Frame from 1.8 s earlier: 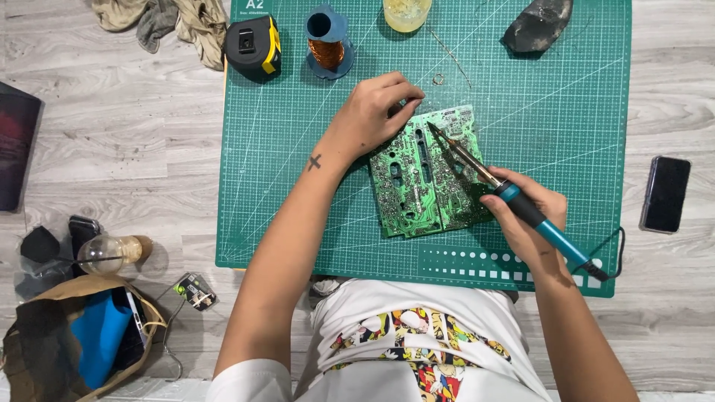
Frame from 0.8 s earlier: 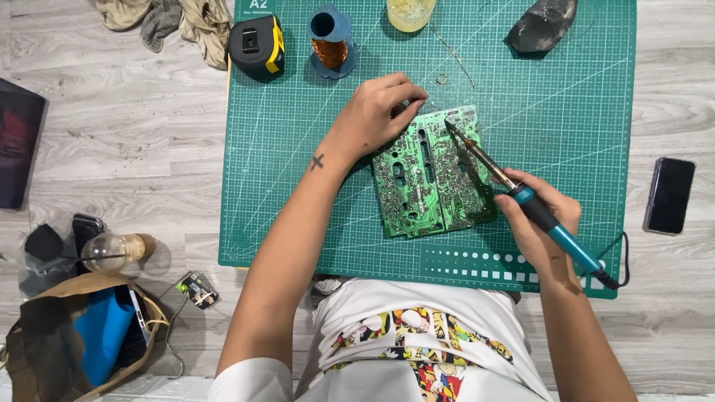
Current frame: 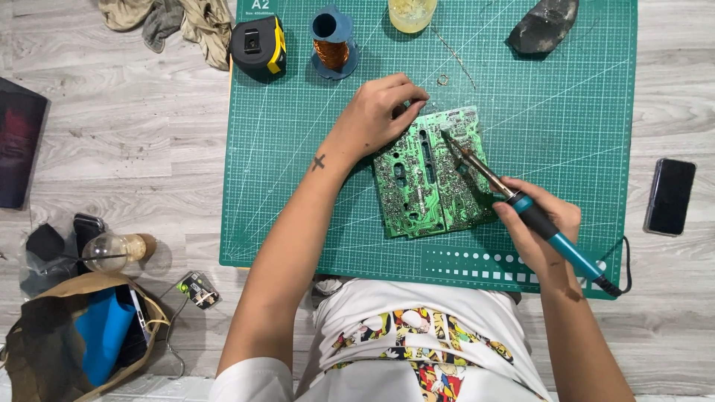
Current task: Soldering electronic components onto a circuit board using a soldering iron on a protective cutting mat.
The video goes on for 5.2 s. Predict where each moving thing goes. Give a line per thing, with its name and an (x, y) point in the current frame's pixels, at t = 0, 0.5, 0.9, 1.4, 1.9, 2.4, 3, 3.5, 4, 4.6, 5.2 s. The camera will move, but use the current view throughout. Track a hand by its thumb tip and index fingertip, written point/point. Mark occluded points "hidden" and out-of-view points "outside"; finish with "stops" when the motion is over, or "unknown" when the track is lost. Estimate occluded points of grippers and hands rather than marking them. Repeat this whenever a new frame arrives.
right hand: (495, 207)/(509, 177) (494, 207)/(507, 181) (503, 200)/(519, 174) (499, 202)/(516, 175) (503, 201)/(519, 173) (507, 195)/(516, 177) (497, 201)/(505, 183) (496, 197)/(504, 178) (493, 197)/(501, 176) (502, 196)/(507, 178) (507, 201)/(513, 184)

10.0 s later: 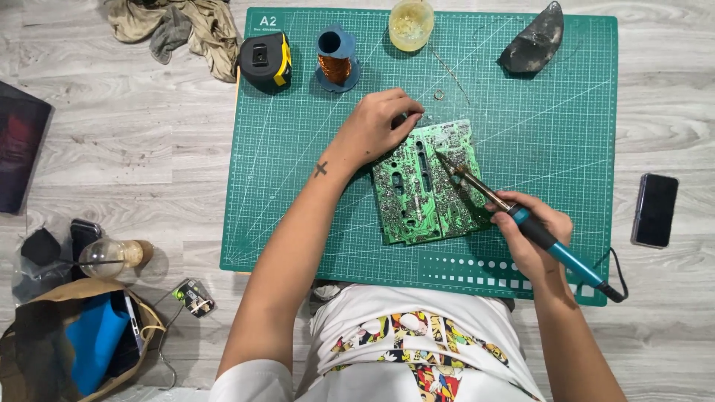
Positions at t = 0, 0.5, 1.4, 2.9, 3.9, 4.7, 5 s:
teal soldering iron: (528, 223) (528, 218) (529, 212) (541, 132) stops
green circuit board: (430, 182) (431, 180) (430, 178) (430, 170) (430, 170) (442, 173) (441, 173)
left hand: (417, 112)/(419, 109) (417, 111)/(422, 108) (418, 114)/(422, 110) (255, 147)/(230, 138) (245, 180)/(226, 171) (411, 108)/(417, 94) (435, 119)/(436, 112)
right hand: (499, 211)/(502, 195) (498, 207)/(503, 190) (500, 199)/(502, 184) (588, 220)/(595, 220) (592, 202)/(611, 230) (447, 98)/(449, 91) (460, 123)/(459, 122)

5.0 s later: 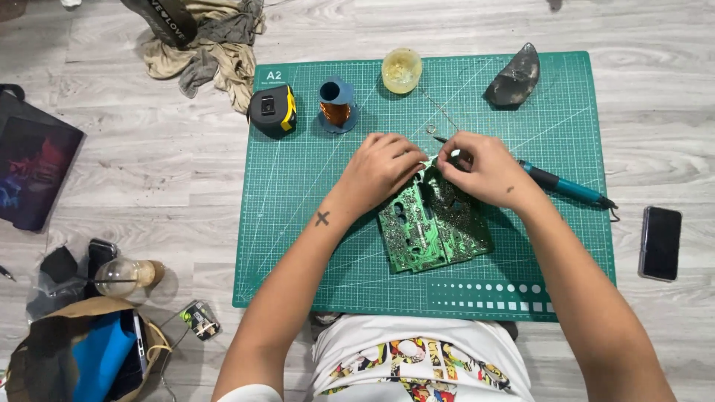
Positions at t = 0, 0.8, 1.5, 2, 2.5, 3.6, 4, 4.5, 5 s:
left hand: (421, 164)/(422, 158) (418, 166)/(423, 162) (416, 165)/(419, 161) (421, 175)/(426, 163) (413, 170)/(416, 167) (410, 176)/(414, 173) (407, 175)/(412, 171) (413, 174)/(416, 173) (415, 177)/(415, 163)
right hand: (444, 167)/(444, 166) (437, 166)/(440, 165) (440, 161)/(439, 163) (436, 166)/(437, 170) (439, 175)/(441, 171) (427, 181)/(426, 174) (428, 180)/(427, 174) (428, 175)/(426, 175) (434, 173)/(432, 169)

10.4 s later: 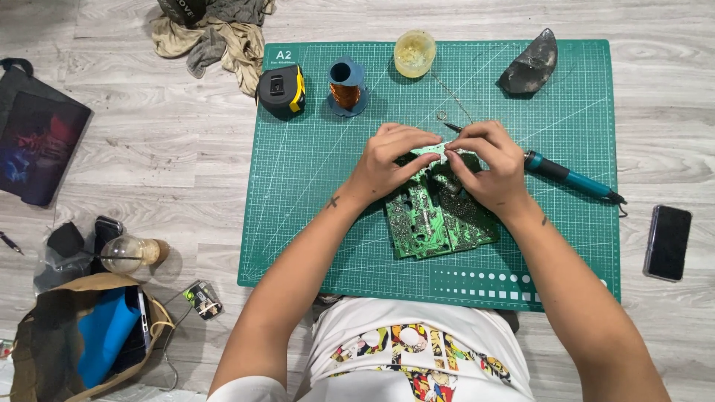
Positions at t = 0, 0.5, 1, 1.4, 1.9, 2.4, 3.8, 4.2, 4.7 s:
teal soldering iron: (536, 162) (536, 162) (534, 163) (528, 156) (557, 99) (600, 98) (557, 135) (552, 137) (551, 137)
green circuit board: (440, 201) (439, 202) (438, 202) (436, 202) (437, 201) (435, 199) (433, 215) stops
left hand: (435, 155)/(440, 140) (433, 154)/(438, 150) (425, 154)/(428, 150) (423, 156)/(426, 154) (421, 156)/(424, 150) (420, 154)/(423, 151) (436, 171)/(437, 166) (429, 161)/(430, 157) (429, 161)/(430, 159)
right hand: (449, 148)/(449, 148) (446, 149)/(445, 147) (510, 157)/(526, 141) (514, 152)/(517, 147) (559, 98)/(543, 90) (598, 96)/(601, 96) (539, 131)/(535, 137) (530, 133)/(529, 143) (526, 134)/(523, 147)

